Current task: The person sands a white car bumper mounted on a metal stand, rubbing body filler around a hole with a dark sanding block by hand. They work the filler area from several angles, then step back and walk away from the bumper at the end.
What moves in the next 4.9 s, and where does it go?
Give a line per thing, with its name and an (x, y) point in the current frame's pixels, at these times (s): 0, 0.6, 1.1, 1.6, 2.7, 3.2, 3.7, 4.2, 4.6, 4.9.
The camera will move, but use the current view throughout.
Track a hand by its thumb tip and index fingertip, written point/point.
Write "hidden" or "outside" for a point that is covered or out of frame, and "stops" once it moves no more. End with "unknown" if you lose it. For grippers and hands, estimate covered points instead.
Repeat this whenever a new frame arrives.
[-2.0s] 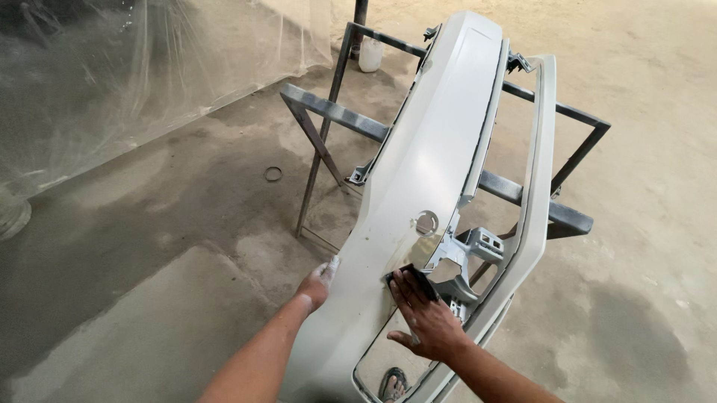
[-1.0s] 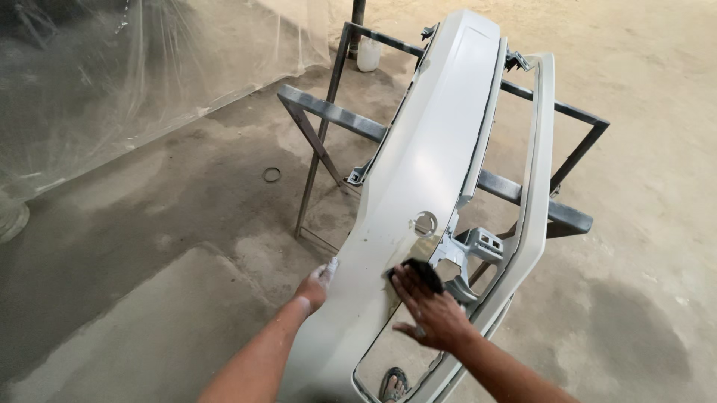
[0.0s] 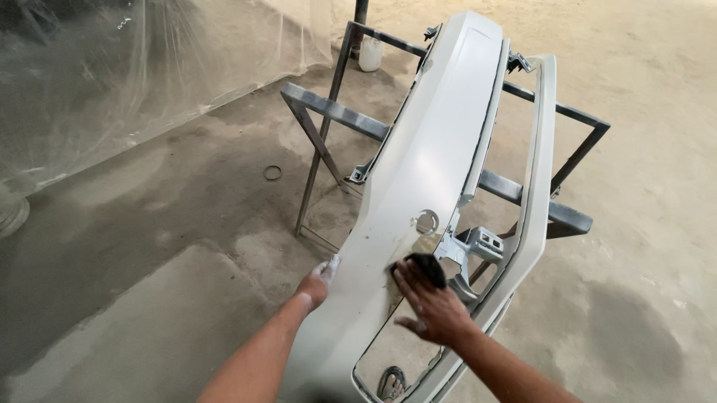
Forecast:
dark sanding block: (420, 271) (434, 256) (436, 257) (430, 263) (462, 266) (478, 248) (455, 280) (478, 241) (436, 256) (420, 265)
right hand: (391, 319)/(396, 270) (397, 300)/(412, 253) (394, 301)/(413, 252) (389, 307)/(406, 255) (395, 275)/(453, 237) (412, 248)/(475, 218) (389, 285)/(445, 240) (480, 251)/(482, 239) (383, 282)/(413, 243) (383, 305)/(399, 259)

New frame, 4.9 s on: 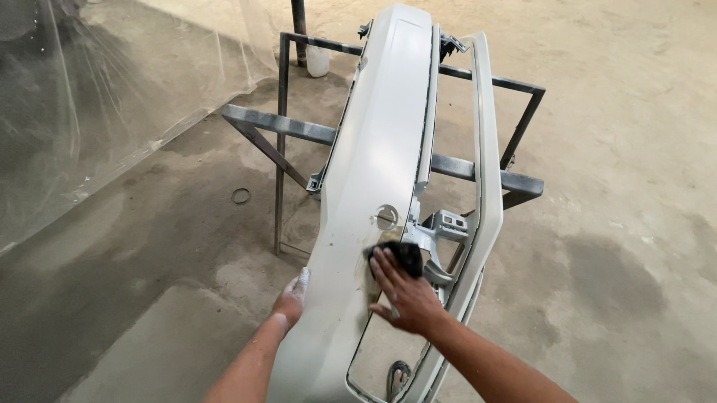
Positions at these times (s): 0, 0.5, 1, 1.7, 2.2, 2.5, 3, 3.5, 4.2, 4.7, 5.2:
dark sanding block: (397, 259) (412, 246) (420, 234) (406, 251) (413, 243) (405, 255) (394, 297) (431, 367) (390, 340) (440, 351) (414, 331)
left hand: (307, 265)/(310, 273) (307, 268)/(311, 273) (307, 266)/(310, 273) (310, 266)/(312, 275) (311, 269)/(313, 276) (311, 268)/(313, 275) (312, 264)/(316, 272) (293, 272)/(290, 274) (189, 363)/(184, 374) (168, 262)/(171, 269) (268, 152)/(274, 150)
right hand: (368, 306)/(375, 257) (369, 284)/(390, 241) (364, 262)/(398, 223) (353, 277)/(381, 229) (356, 273)/(383, 228) (351, 280)/(376, 233) (373, 325)/(390, 273) (458, 351)/(445, 346) (393, 336)/(403, 325) (447, 346)/(446, 343) (410, 326)/(408, 335)

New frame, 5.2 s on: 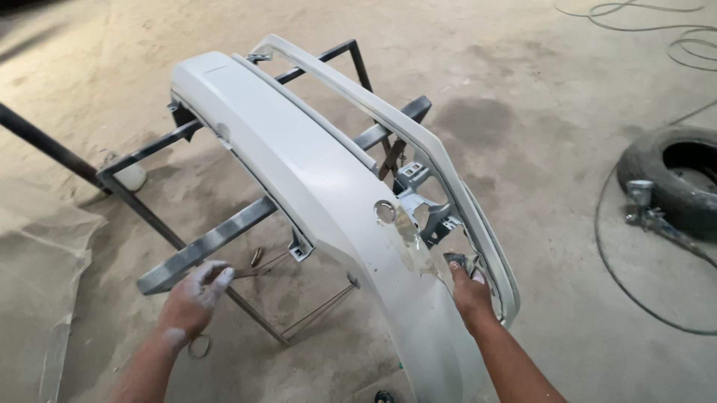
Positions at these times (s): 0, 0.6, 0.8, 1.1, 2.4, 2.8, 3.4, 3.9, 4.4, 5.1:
dark sanding block: (457, 264) (430, 276) (426, 286) (410, 286) (420, 301) (419, 303) (413, 298) (416, 299) (409, 290) (429, 294)
left hand: (228, 272)/(225, 266) (362, 186)/(363, 173) (374, 190)/(383, 177) (382, 197)/(395, 183) (384, 188)/(382, 181) stops
right hand: (454, 264)/(455, 271) (418, 274)/(437, 257) (409, 276)/(433, 263) (397, 281)/(419, 266) (399, 302)/(424, 276) (400, 312)/(417, 279) (393, 313)/(410, 279) (394, 311)/(417, 279) (388, 303)/(412, 273) (400, 294)/(434, 275)

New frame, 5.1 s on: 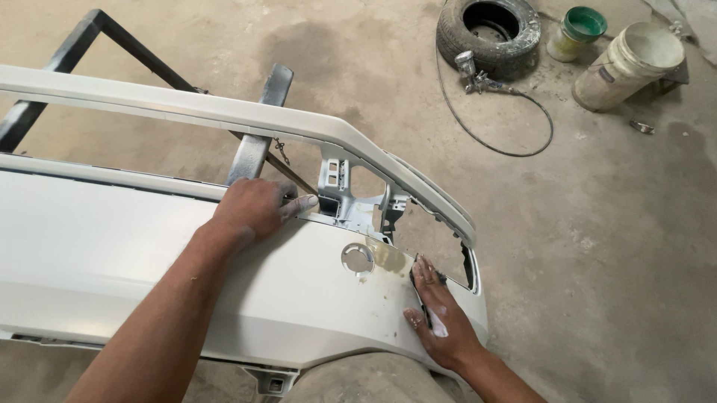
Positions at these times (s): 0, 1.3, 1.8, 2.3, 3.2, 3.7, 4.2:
dark sanding block: (426, 289) (408, 291) (401, 284) (391, 278) (376, 270) (370, 264) (380, 270)
left hand: (307, 200)/(289, 201) (314, 201)/(293, 198) (318, 200)/(295, 204) (324, 201)/(296, 206) stops
right hand: (401, 310)/(414, 264) (387, 314)/(403, 260) (379, 314)/(386, 255) (371, 310)/(375, 248) (367, 300)/(366, 245) (364, 296)/(360, 244) (373, 301)/(370, 246)

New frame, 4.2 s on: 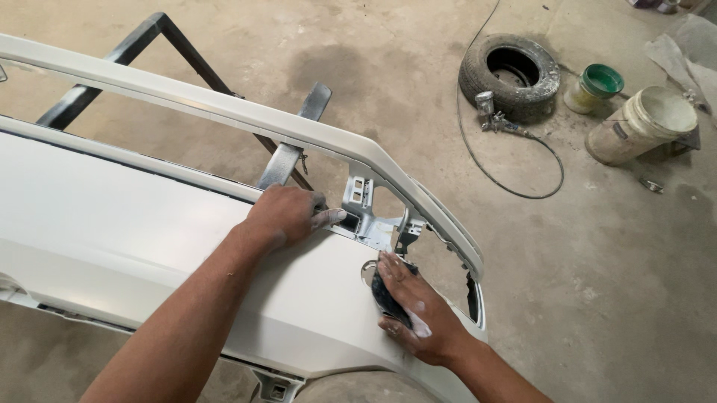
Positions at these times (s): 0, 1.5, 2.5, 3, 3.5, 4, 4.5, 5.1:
dark sanding block: (390, 290) (390, 290) (387, 290) (409, 303) (391, 310) (388, 314) (387, 316) (408, 310)
left hand: (344, 216)/(315, 219) (344, 214)/(315, 217) (339, 213)/(312, 217) (339, 214)/(315, 217) (335, 213)/(315, 210) (334, 213)/(314, 203) (331, 212)/(310, 206) (323, 214)/(303, 213)
right hand: (380, 320)/(382, 265) (373, 318)/(385, 259) (369, 317)/(384, 258) (386, 325)/(406, 274) (377, 340)/(392, 279) (375, 350)/(385, 286) (376, 357)/(383, 292) (386, 339)/(401, 282)

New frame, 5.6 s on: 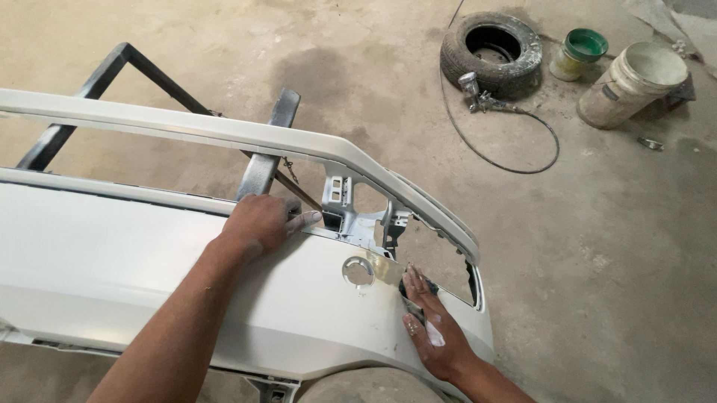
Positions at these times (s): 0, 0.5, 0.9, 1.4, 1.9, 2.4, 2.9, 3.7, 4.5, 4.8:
dark sanding block: (416, 298) (415, 294) (416, 295) (408, 295) (383, 277) (371, 273) (477, 318) (379, 353) (373, 352) (449, 298)
left hand: (307, 217)/(292, 220) (314, 216)/(294, 218) (312, 218)/(292, 220) (318, 217)/(296, 217) (322, 215)/(299, 212) (327, 216)/(301, 221) (323, 216)/(300, 218) (303, 219)/(283, 226) (292, 217)/(274, 215) (295, 218)/(278, 216)
right hand: (403, 318)/(402, 273) (407, 317)/(399, 273) (409, 320)/(401, 274) (404, 323)/(394, 279) (385, 303)/(370, 263) (379, 306)/(358, 264) (479, 301)/(463, 309) (383, 358)/(383, 350) (377, 363)/(368, 357) (459, 305)/(455, 290)

